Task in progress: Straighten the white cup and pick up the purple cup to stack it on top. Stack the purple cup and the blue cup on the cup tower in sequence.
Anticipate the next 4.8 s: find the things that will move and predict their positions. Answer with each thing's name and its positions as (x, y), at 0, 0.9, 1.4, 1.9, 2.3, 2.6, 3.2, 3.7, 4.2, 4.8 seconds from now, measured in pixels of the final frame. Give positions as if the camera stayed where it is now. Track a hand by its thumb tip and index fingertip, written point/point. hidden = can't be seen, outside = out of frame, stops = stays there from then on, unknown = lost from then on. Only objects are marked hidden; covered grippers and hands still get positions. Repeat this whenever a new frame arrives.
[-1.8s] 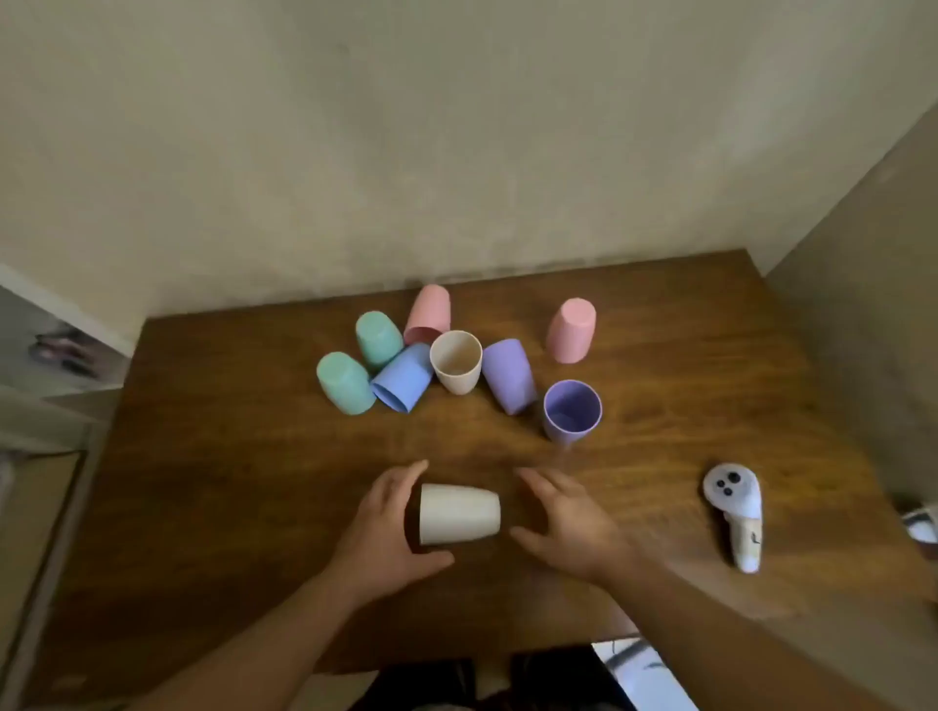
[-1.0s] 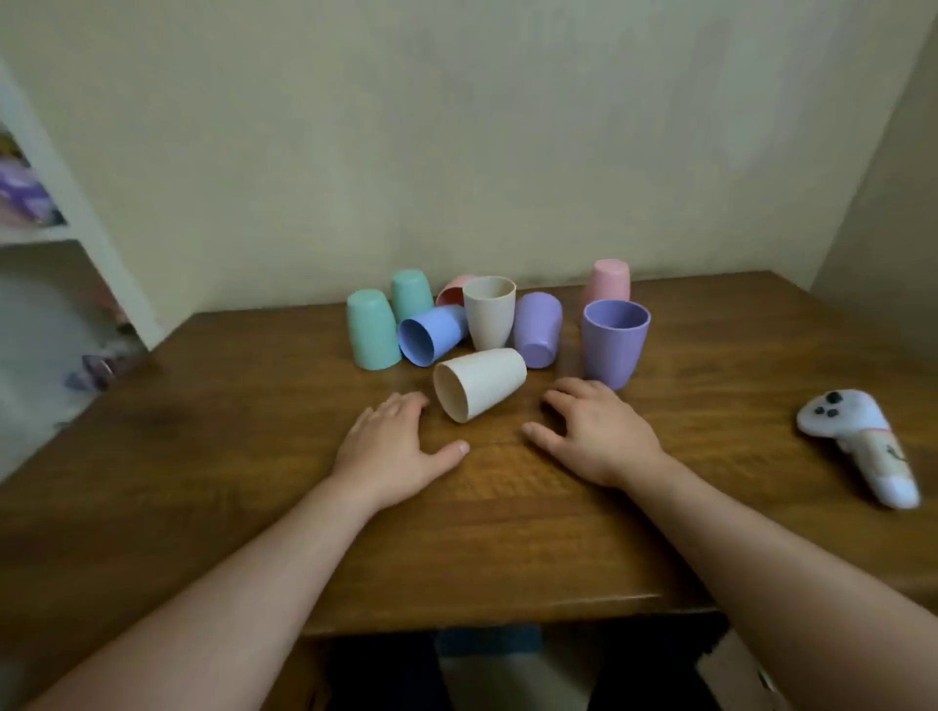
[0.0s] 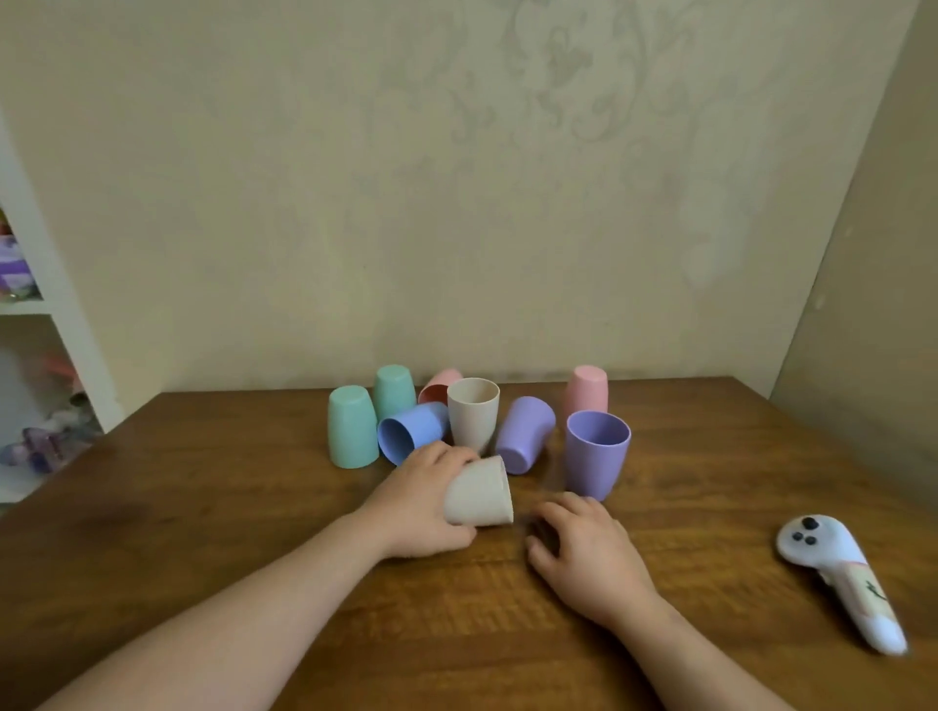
white plastic cup: (475, 493) (444, 467) (447, 470) (465, 479) (465, 479) (471, 475) (476, 475) (490, 487) (496, 498) (481, 488)
purple plastic cup: (595, 453) (590, 450) (595, 447) (480, 414) (475, 430) (475, 430) (475, 430) (476, 426) (480, 442) (488, 440)
purple plastic cup: (525, 434) (525, 434) (525, 434) (525, 434) (525, 434) (563, 455) (571, 448) (565, 450) (477, 365) (494, 396)
left hand: (473, 528)/(482, 455) (475, 496)/(419, 422) (475, 491)/(436, 437) (503, 496)/(468, 440) (500, 498)/(467, 442) (505, 493)/(467, 448) (504, 481)/(443, 410) (511, 436)/(475, 405) (520, 448)/(491, 410) (443, 478)/(437, 430)
right hand: (527, 536)/(529, 516) (561, 458)/(611, 388) (569, 451)/(600, 412) (450, 433)/(488, 383) (469, 470)/(490, 407) (578, 430)/(605, 446) (554, 465)/(574, 417) (539, 468)/(575, 423) (456, 389)/(482, 347) (458, 468)/(489, 411)

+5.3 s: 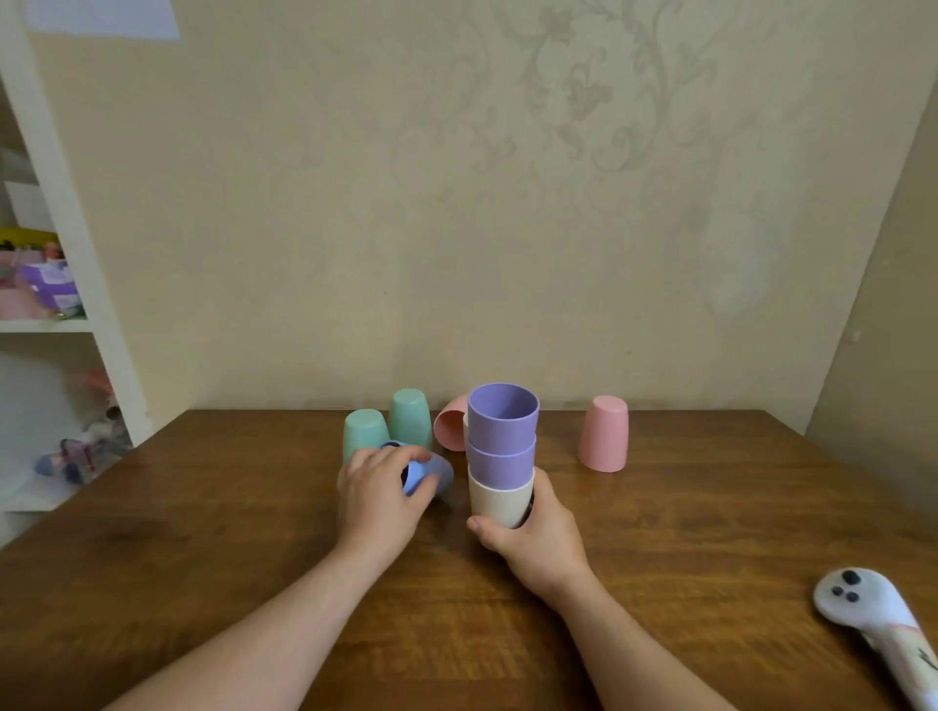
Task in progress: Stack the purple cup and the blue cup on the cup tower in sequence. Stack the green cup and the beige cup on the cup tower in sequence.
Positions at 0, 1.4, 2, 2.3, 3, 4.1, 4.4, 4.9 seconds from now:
white plastic cup: (500, 507) (500, 506) (501, 504) (500, 507) (497, 500) (503, 504) (473, 515) (439, 488)
purple plastic cup: (501, 469) (501, 469) (501, 469) (501, 469) (501, 469) (501, 458) (466, 460) (433, 436)
purple plastic cup: (503, 421) (503, 421) (503, 421) (503, 421) (503, 421) (503, 421) (466, 426) (432, 404)
blue plastic cup: (422, 474) (508, 367) (502, 388) (502, 388) (502, 388) (502, 388) (469, 391) (433, 372)
green plastic cup: (365, 437) (365, 437) (371, 453) (373, 459) (398, 470) (504, 346) (472, 341) (426, 332)
left hand: (431, 479)/(424, 458) (531, 399)/(508, 365) (419, 463)/(426, 401) (351, 463)/(399, 445) (407, 502)/(393, 439) (531, 477)/(496, 410) (499, 481)/(469, 437) (471, 491)/(436, 451)
right hand: (470, 523)/(505, 466) (472, 527)/(503, 469) (472, 525)/(504, 473) (470, 525)/(502, 472) (468, 521)/(502, 469) (466, 523)/(501, 471) (463, 548)/(481, 472) (526, 510)/(520, 483)

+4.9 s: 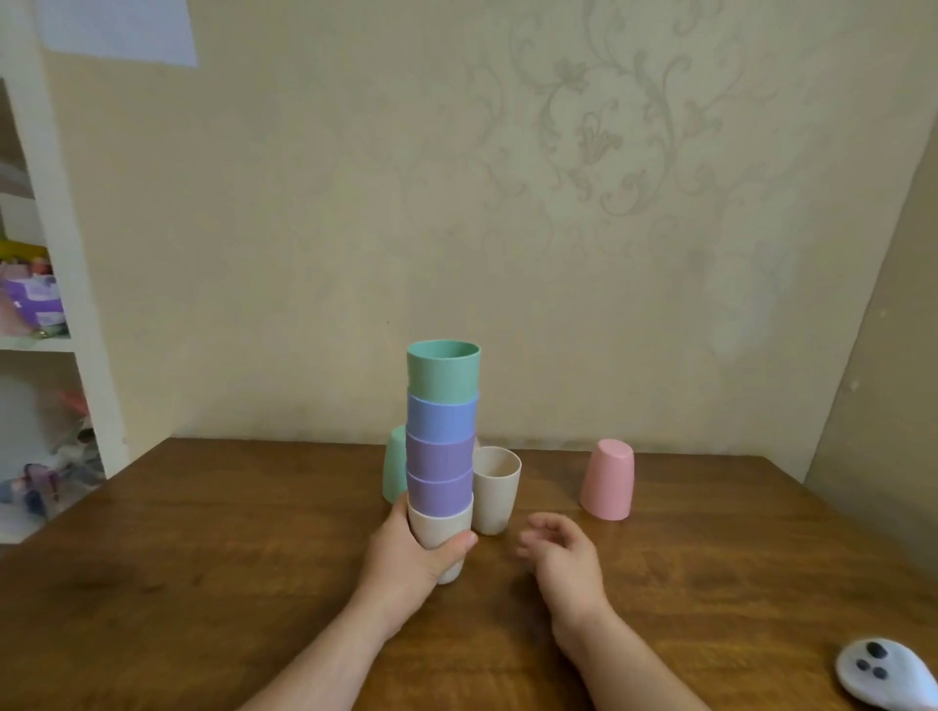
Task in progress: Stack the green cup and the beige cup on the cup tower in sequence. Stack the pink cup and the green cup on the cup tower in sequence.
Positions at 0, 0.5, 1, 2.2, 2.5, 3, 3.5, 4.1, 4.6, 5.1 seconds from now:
white plastic cup: (441, 537) (445, 532) (446, 533) (444, 533) (447, 533) (469, 521) (499, 508) (498, 519) (495, 537) (495, 537)
beige plastic cup: (495, 488) (497, 477) (552, 480) (448, 332) (458, 331) (509, 331) (509, 331) (509, 331) (509, 331) (515, 338)
pink plastic cup: (608, 479) (608, 479) (608, 479) (608, 479) (608, 479) (608, 479) (604, 484) (584, 529) (625, 398) (537, 235)
left hand: (475, 540)/(438, 495) (481, 545)/(443, 502) (482, 545)/(439, 497) (483, 543)/(444, 497) (483, 543)/(445, 498) (509, 537)/(466, 483) (533, 528)/(483, 465) (531, 544)/(497, 495) (514, 454)/(453, 392) (554, 344)/(511, 318)
right hand: (532, 562)/(526, 532) (440, 492)/(528, 450) (529, 463)/(571, 459) (420, 357)/(462, 303) (431, 353)/(470, 302) (457, 369)/(478, 328) (619, 499)/(578, 448) (563, 554)/(598, 516) (608, 384)/(630, 380) (514, 225)/(554, 215)

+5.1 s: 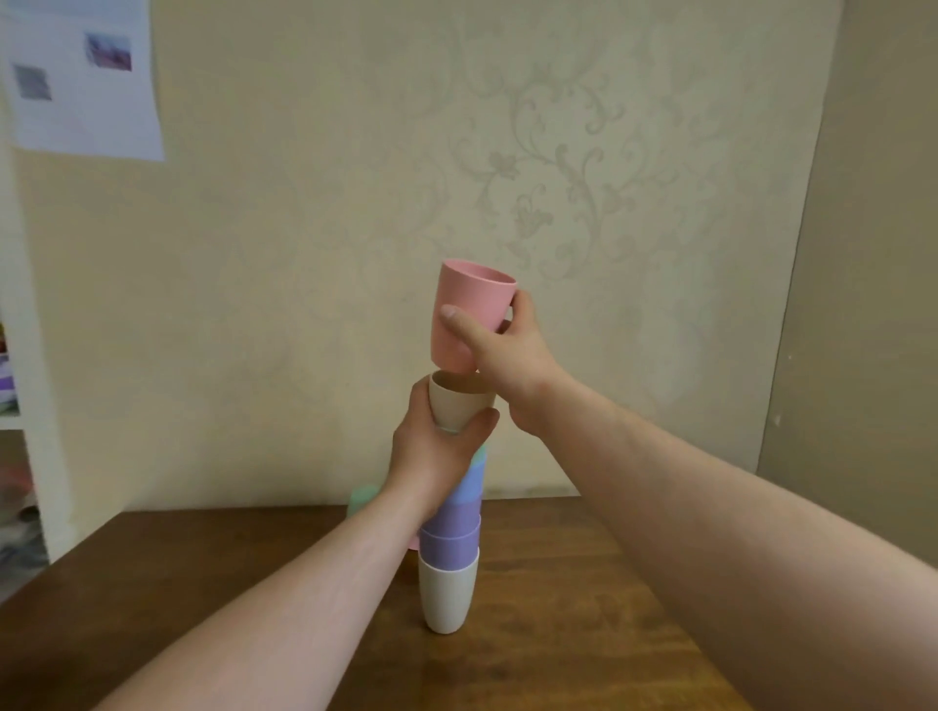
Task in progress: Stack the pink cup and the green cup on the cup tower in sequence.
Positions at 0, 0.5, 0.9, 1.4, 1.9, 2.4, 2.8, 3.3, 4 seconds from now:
white plastic cup: (447, 595) (447, 595) (447, 595) (467, 572) (480, 563) (479, 563) (471, 588) (464, 598) (465, 596)
beige plastic cup: (460, 402) (444, 409) (485, 408) stops
pink plastic cup: (471, 314) (452, 352) (487, 369) stops
green plastic cup: (362, 500) (362, 500) (362, 500) (362, 500) (384, 534) (344, 558) (331, 569) (392, 376) (477, 324)
left hand: (491, 408)/(454, 384) (490, 418)/(450, 392) (479, 504)/(446, 462) (468, 629)/(458, 561) (357, 525)/(408, 479) (309, 549)/(335, 522) (332, 607)/(337, 527) (413, 366)/(377, 348) (506, 340)/(471, 300)
right hand: (446, 310)/(483, 297) (428, 368)/(460, 345) (425, 439)/(459, 401) (447, 582)/(466, 531) (448, 575)/(482, 514) (446, 580)/(485, 519) (440, 553)/(475, 519) (438, 562)/(471, 521) (439, 560)/(472, 515)

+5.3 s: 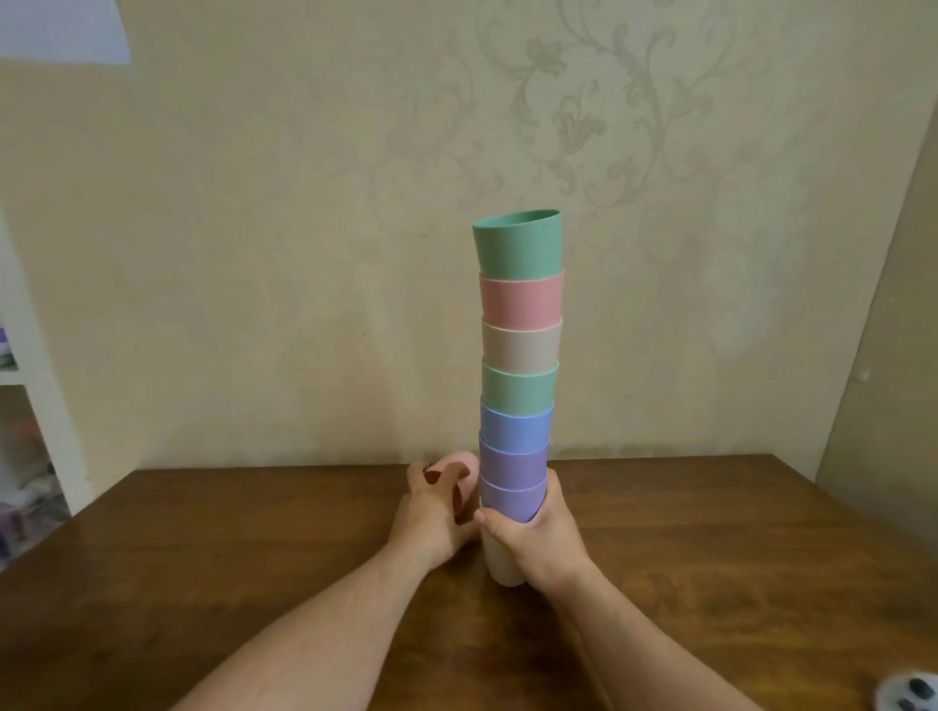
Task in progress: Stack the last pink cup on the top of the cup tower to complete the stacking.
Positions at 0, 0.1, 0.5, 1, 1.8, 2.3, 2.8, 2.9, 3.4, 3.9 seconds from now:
white plastic cup: (503, 559) (501, 558) (502, 566) (506, 600) (506, 603) (505, 601) (506, 597) (514, 579) (478, 515) (470, 493)
pink plastic cup: (456, 478) (444, 484) (399, 513) (430, 539) (501, 128) (544, 183) (533, 184) stops
left hand: (484, 522)/(464, 471) (465, 512)/(451, 463) (408, 536)/(376, 463) (457, 571)/(406, 482) (553, 103)/(480, 91) (592, 204)/(534, 180) (585, 261)/(513, 211) (555, 374)/(466, 288) (499, 527)/(469, 475) (486, 508)/(459, 466)
right hand: (477, 521)/(511, 475) (475, 519)/(512, 475) (472, 527)/(513, 484) (472, 557)/(515, 505) (474, 562)/(513, 506) (474, 558)/(514, 502) (477, 569)/(520, 500) (485, 607)/(523, 517) (464, 553)/(484, 503) (466, 514)/(482, 484)

